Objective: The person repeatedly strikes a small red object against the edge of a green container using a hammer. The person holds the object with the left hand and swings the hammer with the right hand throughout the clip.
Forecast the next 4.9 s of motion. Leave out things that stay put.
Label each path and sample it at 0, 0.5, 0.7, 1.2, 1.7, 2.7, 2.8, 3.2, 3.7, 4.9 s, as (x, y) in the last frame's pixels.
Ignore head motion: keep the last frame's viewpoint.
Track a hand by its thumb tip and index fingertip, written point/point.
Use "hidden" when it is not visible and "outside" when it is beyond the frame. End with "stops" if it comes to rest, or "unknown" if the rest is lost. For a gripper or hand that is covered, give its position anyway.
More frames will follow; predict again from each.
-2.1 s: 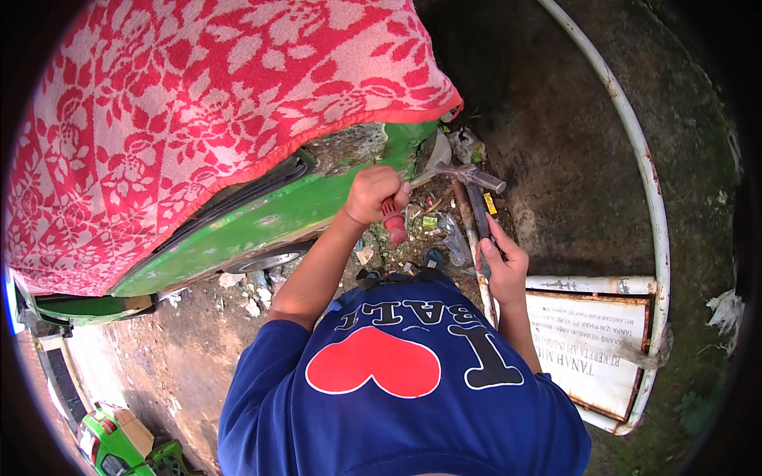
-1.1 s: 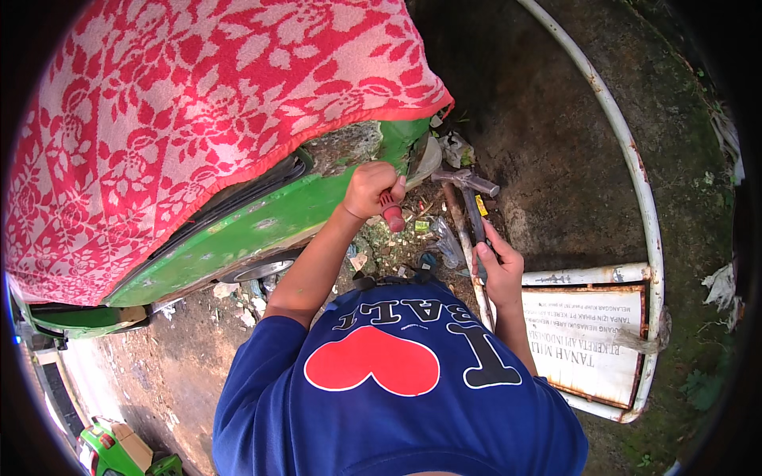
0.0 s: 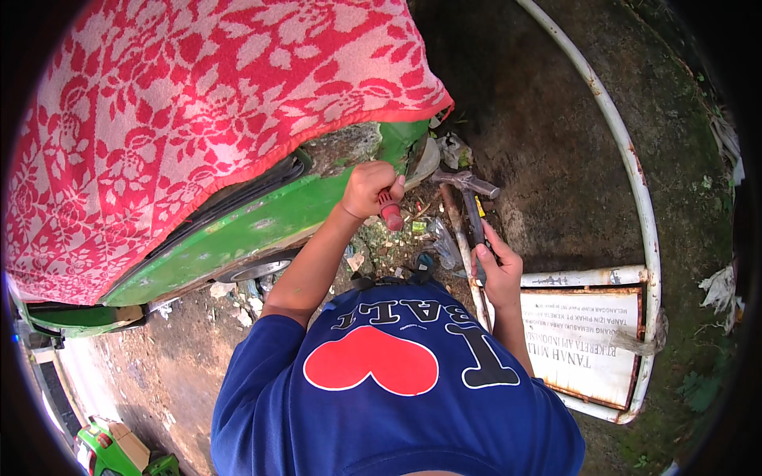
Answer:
metal hammer with dark handle: (473, 212) (454, 249) (503, 244) (514, 219) (504, 216) (492, 220) (491, 222) (503, 264) (475, 236) (489, 223)
red-handled chisel tool: (388, 205) (398, 180) (407, 183) (415, 198) (417, 177) (409, 206) (410, 207) (404, 195) (412, 191) (405, 204)
left hand: (401, 178)/(381, 187) (409, 167)/(393, 173) (415, 172)/(402, 174) (423, 178)/(404, 186) (421, 165)/(405, 171) (418, 189)/(399, 192) (418, 190)/(398, 193) (419, 175)/(395, 182) (424, 169)/(402, 177) (415, 179)/(393, 187)
right hand: (479, 246)/(481, 221) (472, 272)/(471, 251) (482, 272)/(489, 243) (509, 256)/(513, 230) (502, 256)/(508, 227) (487, 262)/(492, 232) (485, 263)/(490, 233) (476, 284)/(481, 256) (471, 277)/(478, 253) (484, 263)/(487, 236)

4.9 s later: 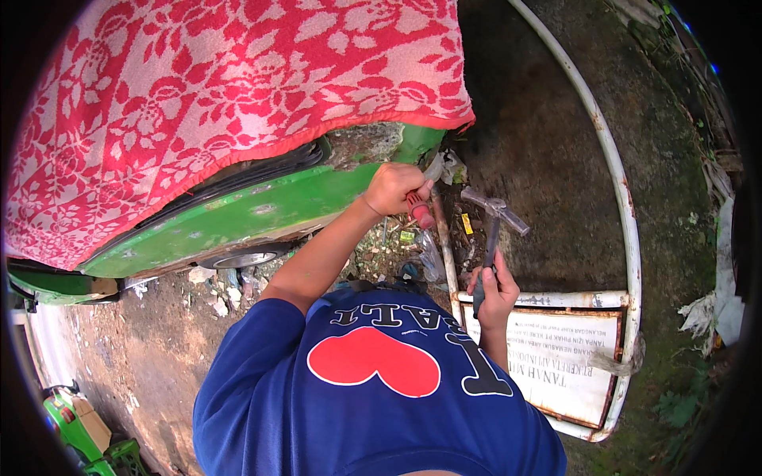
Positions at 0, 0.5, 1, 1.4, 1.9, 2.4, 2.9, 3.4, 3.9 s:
metal hammer with dark handle: (493, 233) (512, 269) (470, 234) (489, 242) (497, 238) (493, 243) (450, 254) (478, 259) (438, 278)
red-handled chisel tool: (417, 206) (422, 198) (423, 202) (414, 189) (418, 215) (414, 207) (411, 192) (393, 216) (364, 224)
left hand: (430, 184)/(408, 188) (432, 175)/(411, 182) (434, 179)/(413, 184) (427, 175)/(407, 182) (430, 191)/(410, 196) (427, 186)/(407, 189) (427, 181)/(406, 182) (411, 195)/(390, 196) (389, 209)/(368, 201)
right hand: (485, 270)/(490, 245) (486, 285)/(491, 263) (477, 272)/(481, 249) (483, 279)/(492, 252) (490, 274)/(496, 249) (486, 278)/(492, 253) (453, 292)/(462, 270) (467, 292)/(478, 264) (411, 301)/(435, 285)

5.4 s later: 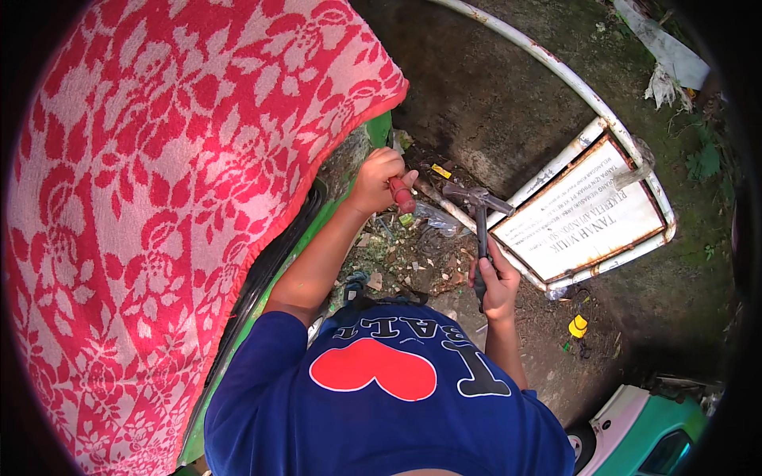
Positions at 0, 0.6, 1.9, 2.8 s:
metal hammer with dark handle: (481, 225) (478, 226) (488, 195) (486, 204)
red-handled chisel tool: (400, 192) (403, 182) (406, 185) (416, 165)
left hand: (413, 175)/(395, 178) (413, 160)/(394, 166) (415, 164)/(396, 172) (417, 153)/(405, 155)
right hand: (481, 260)/(484, 234) (470, 263)/(482, 231) (483, 231)/(482, 209) (484, 239)/(485, 217)

